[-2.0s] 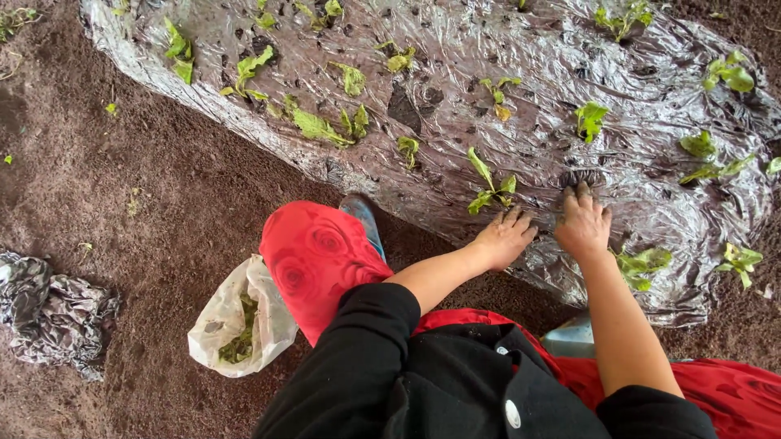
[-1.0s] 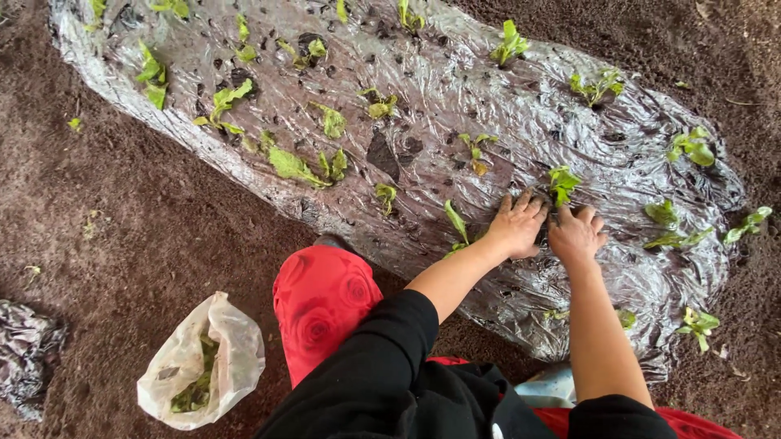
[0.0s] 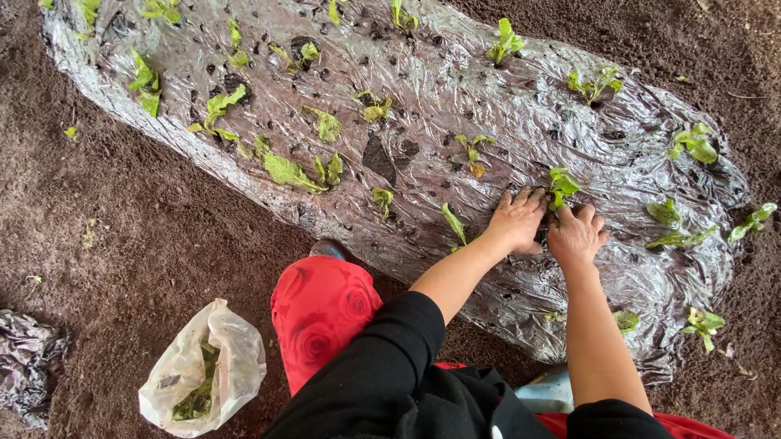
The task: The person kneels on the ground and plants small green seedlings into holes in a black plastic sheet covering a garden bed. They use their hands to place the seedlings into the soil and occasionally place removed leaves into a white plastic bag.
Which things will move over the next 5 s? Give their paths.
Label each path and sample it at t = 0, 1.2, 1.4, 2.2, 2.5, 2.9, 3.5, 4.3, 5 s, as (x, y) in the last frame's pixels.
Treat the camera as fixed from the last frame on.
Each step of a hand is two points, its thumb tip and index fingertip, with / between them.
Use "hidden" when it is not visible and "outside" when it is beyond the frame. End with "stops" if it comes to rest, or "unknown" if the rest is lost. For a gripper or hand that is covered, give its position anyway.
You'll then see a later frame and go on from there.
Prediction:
left hand: (540, 255)/(543, 205) (539, 267)/(551, 207) (538, 268)/(550, 208) (464, 162)/(462, 159) (474, 185)/(472, 160) (472, 182)/(472, 155) (447, 180)/(443, 169) (469, 251)/(467, 240) (470, 252)/(470, 242)
right hand: (554, 224)/(560, 218) (643, 266)/(653, 259) (644, 265)/(658, 262) (566, 205)/(568, 206) (499, 195)/(498, 173) (487, 185)/(487, 168) (510, 230)/(511, 219) (482, 272)/(485, 247) (487, 273)/(492, 254)

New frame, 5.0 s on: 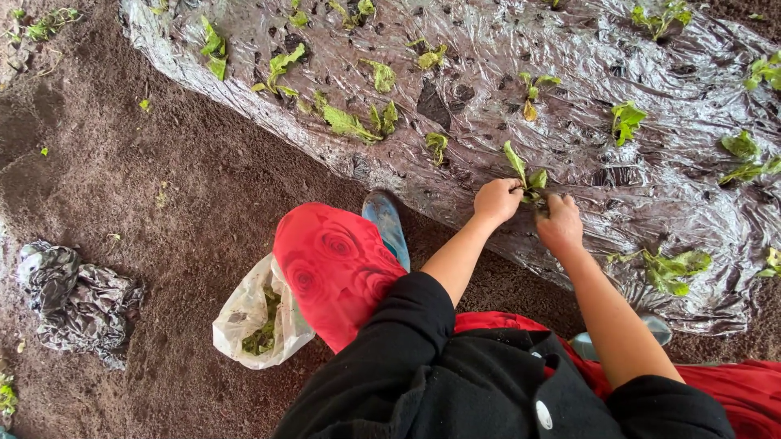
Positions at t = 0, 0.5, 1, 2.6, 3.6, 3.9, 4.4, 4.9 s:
left hand: (522, 191)/(521, 184) (520, 194)/(508, 181) (556, 201)/(555, 193) (509, 217)/(520, 161) (431, 171)/(420, 162) (423, 169)/(419, 163) (443, 170)/(431, 162) (438, 174)/(432, 168)
right hand: (538, 215)/(543, 198) (602, 231)/(612, 218) (682, 294)/(672, 279) (700, 303)/(732, 279) (712, 269)/(736, 236) (605, 182)/(623, 171) (467, 200)/(464, 181) (459, 195)/(448, 177)

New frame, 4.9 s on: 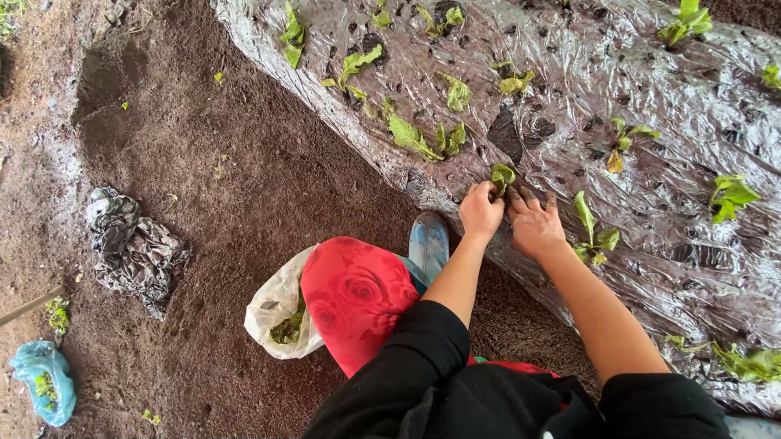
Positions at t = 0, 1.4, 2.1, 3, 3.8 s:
small seedling with a broad green leaf: (458, 94) (458, 94) (458, 94) (502, 101) (515, 130)
left hand: (499, 201)/(494, 193) (489, 174)/(471, 158) (434, 77)/(442, 74) (484, 97)/(486, 99) (477, 98)/(490, 87)
right hand: (518, 228)/(509, 206) (521, 270)/(526, 234) (524, 268)/(525, 230) (517, 264)/(519, 226) (513, 262)/(517, 224)

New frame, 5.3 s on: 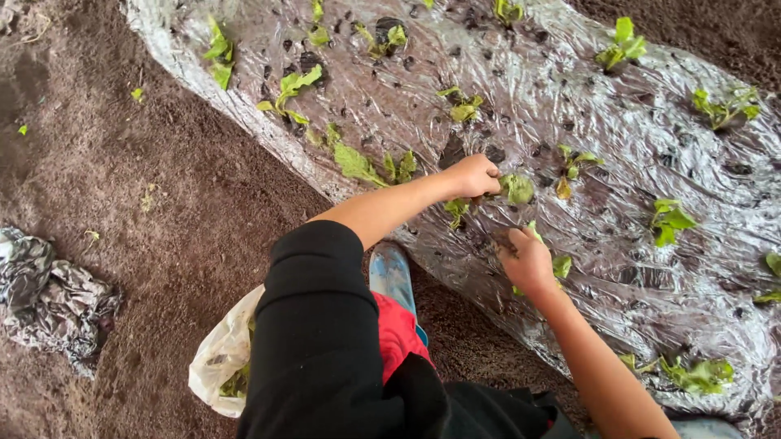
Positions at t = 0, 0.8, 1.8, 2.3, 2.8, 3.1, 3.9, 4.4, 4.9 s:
small seedling with a broad green leaf: (515, 188) (558, 132) (563, 146) (571, 140) (572, 143) (567, 142) (567, 145) (578, 141) (567, 137)
left hand: (491, 183)/(486, 189) (550, 151)/(544, 144) (556, 161)/(554, 150) (564, 160)/(559, 147) (557, 157)/(554, 152) (565, 157)/(558, 153) (556, 161)/(553, 159) (567, 156)/(562, 135) (557, 151)/(552, 146)
right hand: (499, 252)/(507, 248) (555, 240)/(560, 228) (569, 202)/(576, 180) (570, 195)/(575, 176) (573, 191)/(571, 182) (571, 195)/(570, 186) (574, 200)/(575, 181) (565, 205)/(568, 188) (566, 203)/(569, 187)

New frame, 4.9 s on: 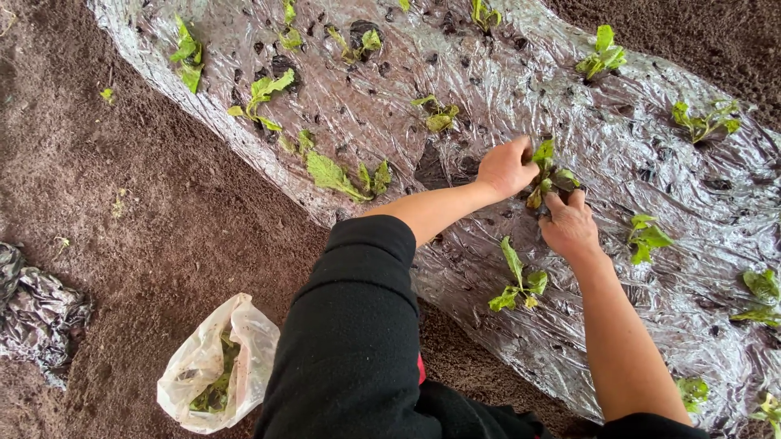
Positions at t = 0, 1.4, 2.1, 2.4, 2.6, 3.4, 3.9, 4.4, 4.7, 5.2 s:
small seedling with a broad green leaf: (543, 154) (525, 156) (526, 159) (530, 163) (531, 161) (520, 161) stops
left hand: (533, 168)/(528, 162) (512, 165)/(506, 156) (524, 157)/(514, 162) (522, 159)/(514, 158) (533, 153)/(521, 148) (498, 215)/(499, 206) (572, 293)/(593, 272) (570, 292)/(578, 282) (513, 244)/(508, 255) (270, 219)/(294, 172)
right hand: (543, 220)/(547, 203) (543, 217)/(549, 199) (541, 218)/(556, 189) (541, 218)/(555, 192) (540, 218)/(559, 191) (602, 268)/(607, 263) (600, 274)/(623, 255) (622, 288)/(631, 273) (668, 311)/(662, 296) (574, 356)/(593, 323)

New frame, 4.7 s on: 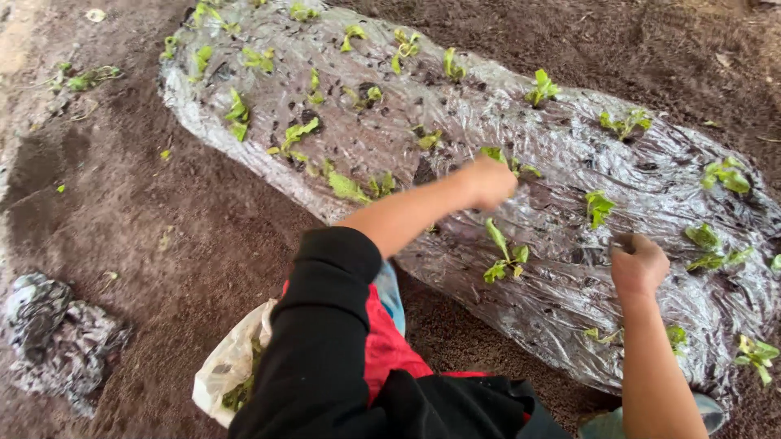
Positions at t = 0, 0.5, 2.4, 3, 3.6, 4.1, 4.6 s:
left hand: (485, 191)/(483, 198) (314, 185)/(329, 157) (309, 204)/(299, 167) (447, 324)/(471, 296) (466, 299)/(480, 278) (474, 259)/(489, 238) (477, 239)/(484, 234)
right hand: (621, 250)/(615, 241) (553, 293)/(565, 267) unknown

